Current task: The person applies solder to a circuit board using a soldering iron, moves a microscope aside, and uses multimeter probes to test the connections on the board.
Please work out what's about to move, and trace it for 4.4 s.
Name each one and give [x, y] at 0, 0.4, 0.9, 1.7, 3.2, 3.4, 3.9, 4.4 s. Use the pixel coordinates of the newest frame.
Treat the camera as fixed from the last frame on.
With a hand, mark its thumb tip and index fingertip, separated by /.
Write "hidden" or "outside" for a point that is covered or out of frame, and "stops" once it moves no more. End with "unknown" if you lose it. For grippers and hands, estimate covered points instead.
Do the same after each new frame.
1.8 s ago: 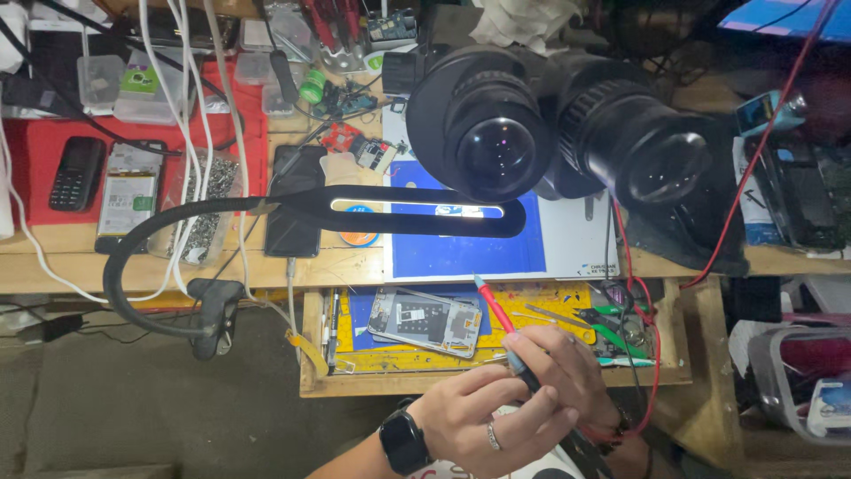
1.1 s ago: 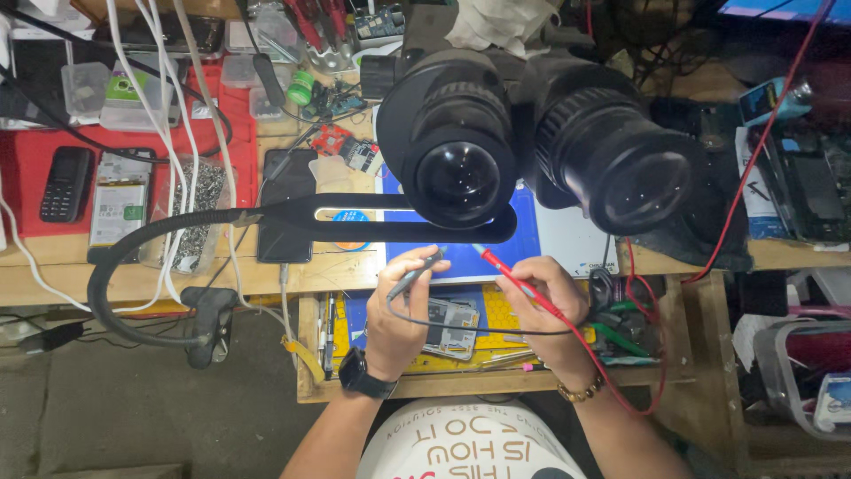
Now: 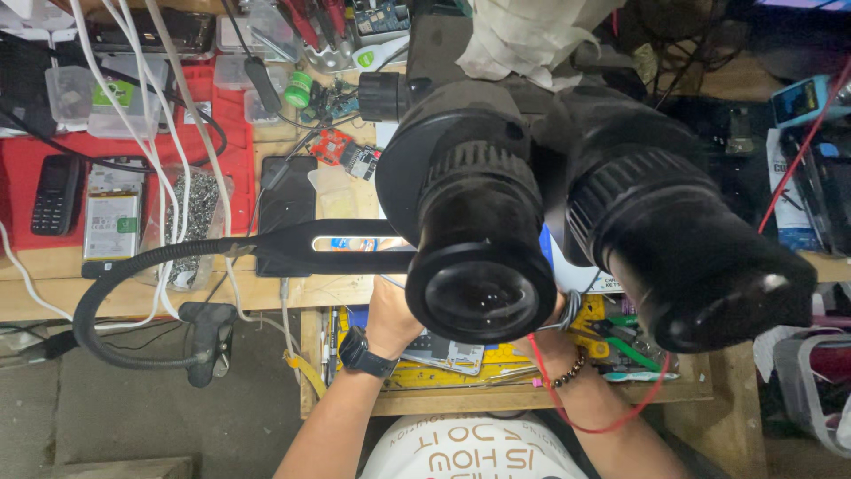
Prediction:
left hand: [445, 276]/[444, 265] [447, 276]/[445, 264] [450, 277]/[450, 263] [427, 298]/[429, 289] [438, 297]/[432, 293] [436, 297]/[433, 295] [441, 296]/[440, 289] [440, 295]/[440, 283]
right hand: [493, 301]/[497, 274] [507, 308]/[501, 289] [483, 299]/[505, 244] [501, 255]/[504, 239] [492, 271]/[498, 241] [492, 270]/[499, 240] [496, 264]/[504, 234] [497, 255]/[507, 230]

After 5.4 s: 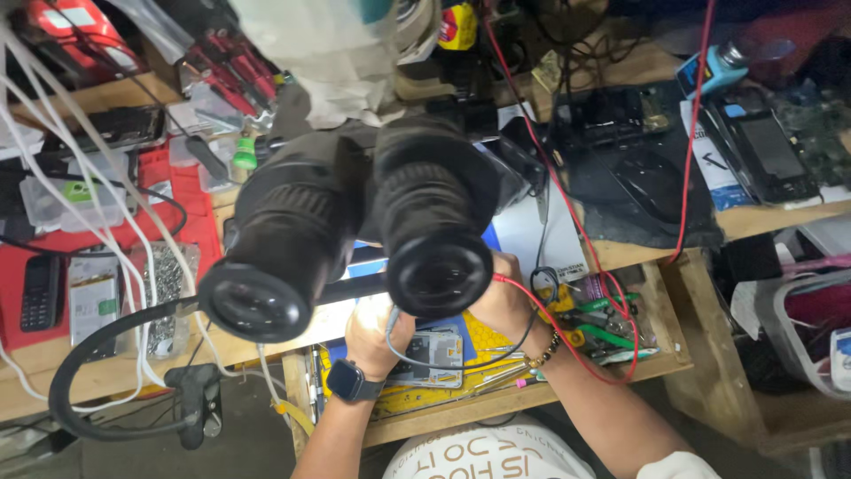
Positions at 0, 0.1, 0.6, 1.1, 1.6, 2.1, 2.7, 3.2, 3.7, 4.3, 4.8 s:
right hand: [451, 281]/[454, 259] [448, 270]/[451, 250] [445, 267]/[452, 251] [448, 269]/[453, 253] [439, 264]/[439, 252] [452, 263]/[456, 252] [455, 293]/[458, 258] [451, 289]/[453, 257] [444, 285]/[445, 255] [444, 279]/[443, 256] [439, 277]/[447, 254]

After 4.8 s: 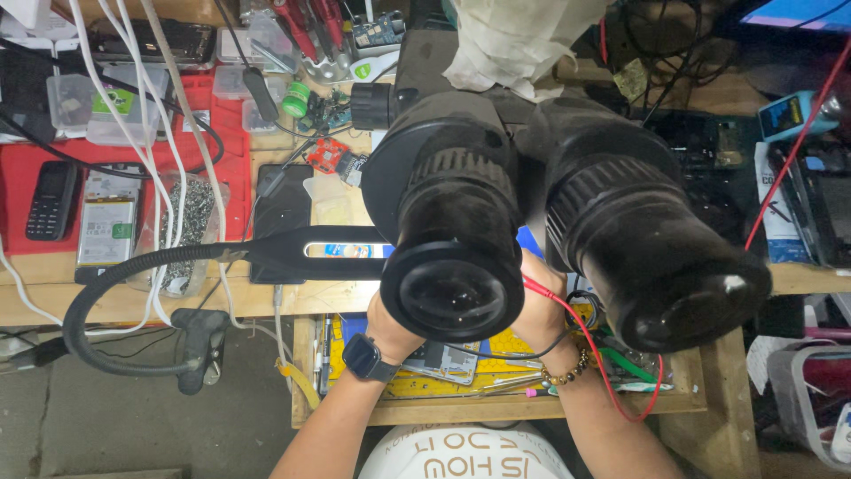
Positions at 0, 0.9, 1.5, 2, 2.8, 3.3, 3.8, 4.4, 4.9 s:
red multimeter probe: [535, 285] [529, 283] [530, 283] [528, 282] [527, 283] [533, 285] [519, 279] [520, 283] [490, 311]
left hand: [445, 299]/[436, 279] [441, 274]/[433, 271] [442, 274]/[433, 268] [441, 274]/[433, 267] [442, 274]/[432, 264] [443, 274]/[437, 266] [442, 275]/[433, 268] [443, 279]/[436, 271] [433, 283]/[422, 272]
right hand: [482, 276]/[495, 255] [486, 267]/[493, 258] [487, 268]/[493, 257] [486, 267]/[493, 259] [489, 269]/[501, 270] [486, 266]/[491, 262] [483, 266]/[488, 262] [483, 268]/[485, 260] [469, 291]/[460, 273]

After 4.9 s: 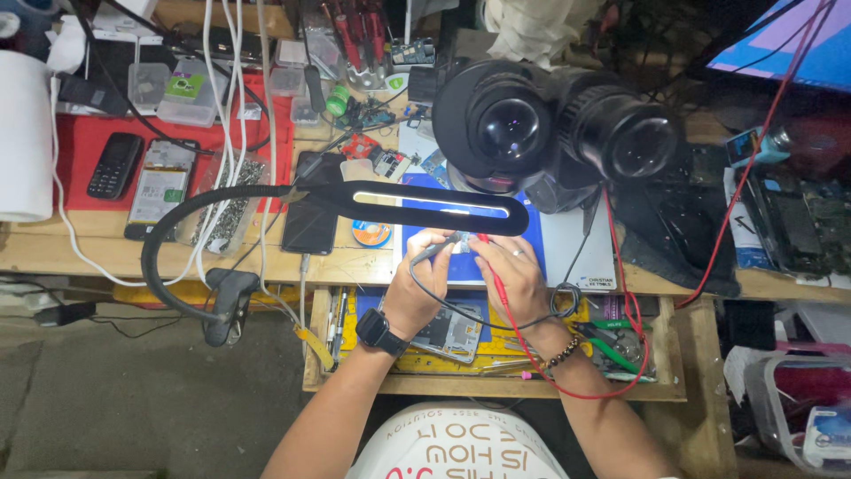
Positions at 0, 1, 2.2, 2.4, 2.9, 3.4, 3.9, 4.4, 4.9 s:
red multimeter probe: [496, 277] [541, 282] [525, 281] [525, 276] [518, 270] [522, 267] [498, 270] [473, 255] [485, 253]
black multimeter probe: [431, 250] [431, 300] [426, 215] [417, 200] [385, 169] [382, 178] [370, 295] [403, 259] [404, 251]
black gooseneck LED lamp: [403, 205] [403, 205] [407, 180] [406, 166] [382, 132] [379, 139] [366, 136] stops
small phone circuit board: [460, 242] [442, 252] [442, 252] [442, 252] [442, 252] [442, 252] [442, 252] [450, 227] [449, 226]
left hand: [448, 252]/[440, 241] [405, 264]/[424, 228] [406, 199]/[415, 181] [395, 184]/[405, 164] [360, 156]/[373, 130] [366, 164]/[376, 132] [380, 261]/[383, 223] [427, 249]/[426, 234] [425, 240]/[421, 224]
right hand: [479, 260]/[473, 242] [515, 269]/[517, 256] [498, 272]/[505, 261] [498, 269]/[505, 257] [485, 264]/[494, 245] [498, 256]/[499, 241] [466, 271]/[472, 241] [442, 248]/[466, 210] [450, 257]/[470, 222]

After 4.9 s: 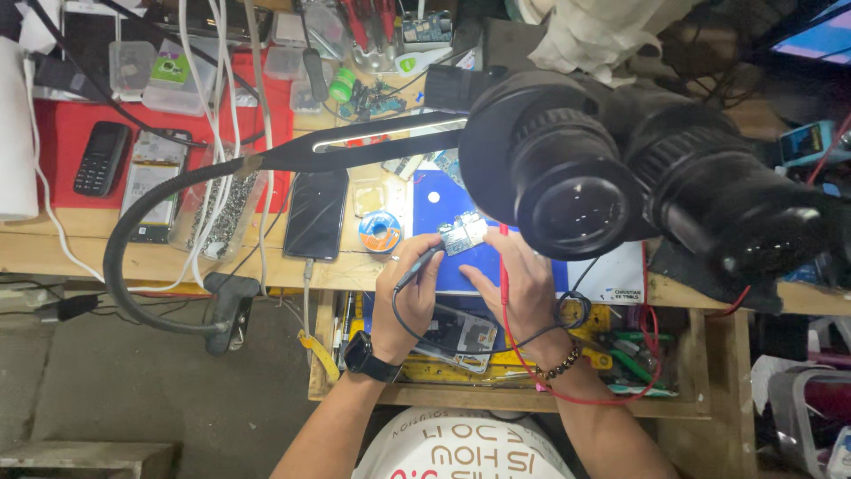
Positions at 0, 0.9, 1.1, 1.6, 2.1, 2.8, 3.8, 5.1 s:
red multimeter probe: [504, 269] [505, 309] [501, 325] [543, 351] [549, 347] [549, 349] [546, 342] [488, 284]
black multimeter probe: [415, 269] [422, 315] [450, 361] [527, 367] [534, 365] [534, 373] [529, 363] [390, 307]
black gooseneck LED lamp: [379, 140] [379, 140] [379, 140] [379, 140] [359, 123] [263, 90] [348, 197] [352, 197]
small phone circuit board: [464, 233] [452, 265] stops
left hand: [438, 256]/[434, 239] [436, 305]/[439, 281] [451, 342]/[462, 319] [415, 264]/[407, 236] [285, 146]/[307, 111] [225, 152]/[213, 71] [311, 265]/[283, 149] [409, 298]/[403, 284]
right hand: [465, 270]/[488, 235] [467, 309]/[483, 287] [470, 330]/[478, 308] [506, 335]/[514, 326] [513, 332]/[525, 326] [513, 338]/[526, 333] [508, 333]/[522, 323] [458, 288]/[466, 257]

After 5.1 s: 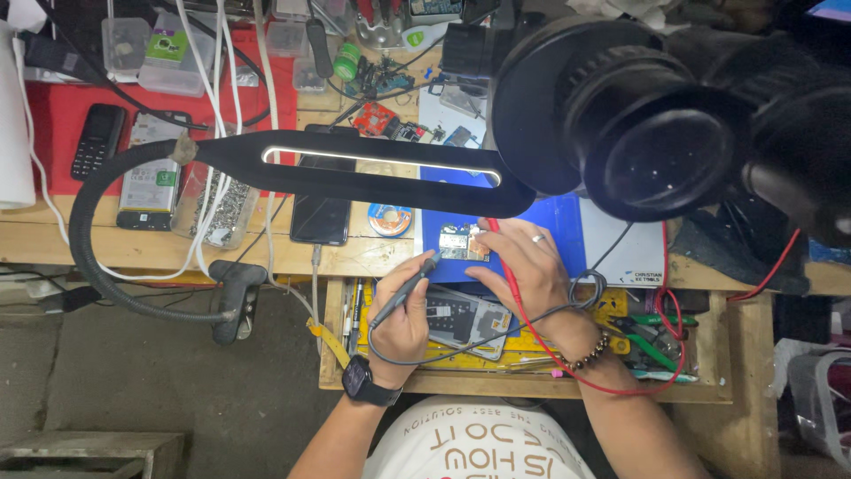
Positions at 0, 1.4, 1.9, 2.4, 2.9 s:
red multimeter probe: [507, 266] [506, 262] [525, 281] stops
black multimeter probe: [404, 291] [414, 289] [418, 291] [436, 281] [432, 283]
left hand: [423, 281]/[417, 267] [432, 277]/[427, 268] [437, 279]/[429, 270] [454, 274]/[444, 261] [450, 276]/[443, 263]
right hand: [475, 271]/[484, 238] [481, 251]/[481, 226] [501, 264]/[501, 256] [499, 266]/[509, 263] [495, 267]/[506, 263]

